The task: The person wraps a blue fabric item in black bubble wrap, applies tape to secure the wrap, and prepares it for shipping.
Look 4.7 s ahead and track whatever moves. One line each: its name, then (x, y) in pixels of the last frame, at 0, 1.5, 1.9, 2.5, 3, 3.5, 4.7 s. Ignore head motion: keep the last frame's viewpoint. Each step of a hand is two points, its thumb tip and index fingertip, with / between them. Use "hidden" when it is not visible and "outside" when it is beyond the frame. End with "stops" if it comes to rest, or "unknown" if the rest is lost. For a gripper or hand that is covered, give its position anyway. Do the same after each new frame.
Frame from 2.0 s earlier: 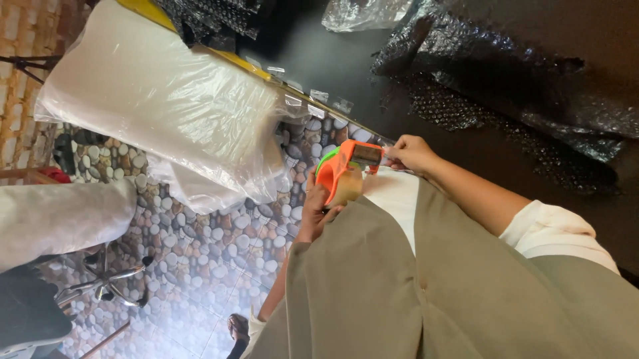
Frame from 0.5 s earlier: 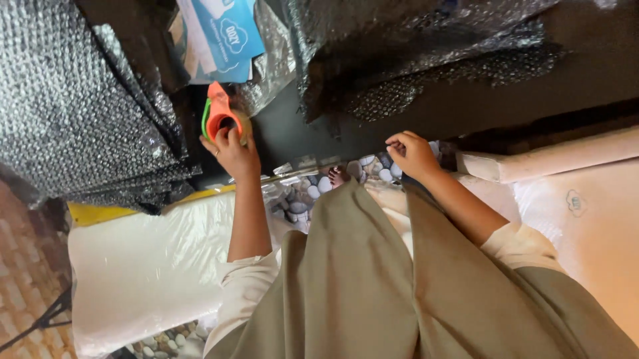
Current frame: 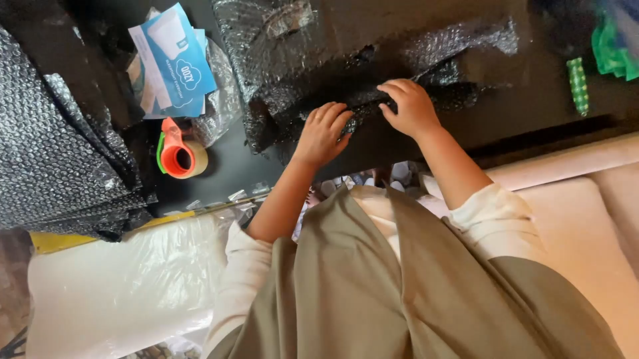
black bubble-wrapped package: (369, 55) outside outside outside (327, 20) (315, 39) (366, 28)
strip of clear tape: hidden hidden hidden hidden hidden (174, 213) (329, 146)
left hand: (346, 134)/(347, 111) (349, 107)/(346, 85) (346, 79)/(350, 75) (343, 59)/(340, 64) (250, 140)/(243, 133) (175, 223)/(169, 210) (313, 144)/(314, 140)
right hand: (383, 104)/(380, 88) (398, 55)/(399, 59) (397, 51)/(399, 57) (365, 68)/(366, 49) (371, 54)/(363, 46) (379, 52)/(367, 44) (368, 59)/(363, 43)

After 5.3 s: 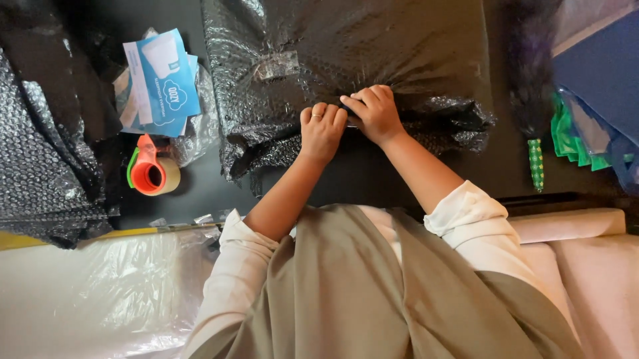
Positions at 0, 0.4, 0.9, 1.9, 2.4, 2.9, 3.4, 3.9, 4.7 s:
black bubble-wrapped package: (349, 65) (349, 61) (353, 59) (351, 50) (350, 53) (347, 49) (353, 64) (359, 63) (358, 67)
strip of clear tape: (334, 108) (337, 103) (337, 103) (354, 102) (351, 96) (353, 100) (327, 104) (349, 122) (349, 122)
left hand: (345, 114)/(339, 123) (344, 107)/(338, 118) (347, 113)/(340, 119) (350, 115)/(347, 112) (350, 105)/(336, 83) (263, 93)/(248, 91) (231, 153)/(218, 156) (252, 155)/(240, 156) (256, 157)/(258, 146)
right hand: (340, 114)/(343, 99) (342, 113)/(342, 96) (349, 112)/(347, 98) (356, 119)/(358, 110) (358, 101)/(359, 96) (356, 112)/(352, 98) (317, 108)/(314, 99) (287, 164)/(273, 145) (290, 166)/(283, 141)

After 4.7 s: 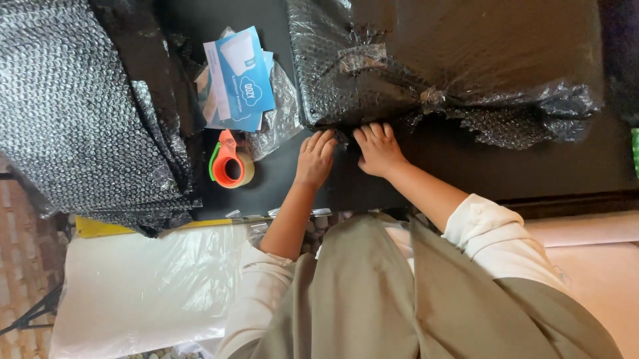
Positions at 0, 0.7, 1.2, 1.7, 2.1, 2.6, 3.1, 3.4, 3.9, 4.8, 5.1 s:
black bubble-wrapped package: (444, 55) (443, 59) (445, 73) (446, 79) (451, 74) (454, 67) (456, 71) (457, 70) (458, 71) (454, 78) (452, 80)
left hand: (331, 150)/(336, 139) (347, 151)/(347, 135) (345, 166)/(355, 157) (345, 172)/(345, 161) (348, 168)/(346, 163) (349, 159)/(338, 153) (349, 151)/(342, 147) (348, 151)/(342, 149) (351, 154)/(345, 151) (351, 143)/(363, 133) (352, 144)/(362, 135)
right hand: (362, 159)/(356, 134) (355, 135)/(361, 144) (372, 180)/(366, 161) (361, 170)/(362, 174) (356, 148)/(362, 155) (342, 148)/(354, 135) (383, 135)/(389, 129) (391, 138)/(390, 134) (382, 130)/(391, 121) (381, 122)/(378, 124) (374, 144)/(368, 130)

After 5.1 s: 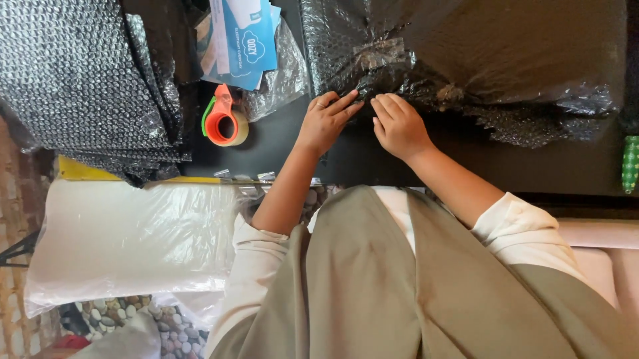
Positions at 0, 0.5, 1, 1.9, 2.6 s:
black bubble-wrapped package: (461, 55) (454, 63) (420, 75) (434, 78) (468, 67)
strip of clear tape: (222, 174) (222, 174) (222, 174) (222, 185) (363, 92)
left hand: (350, 112)/(362, 103) (289, 128)/(276, 115) (214, 192)/(218, 193) (218, 187)/(219, 187) (363, 115)/(359, 102)
right hand: (373, 114)/(369, 98) (358, 117)/(356, 99) (368, 115)/(357, 97) (384, 119)/(356, 100) (382, 116)/(365, 68)

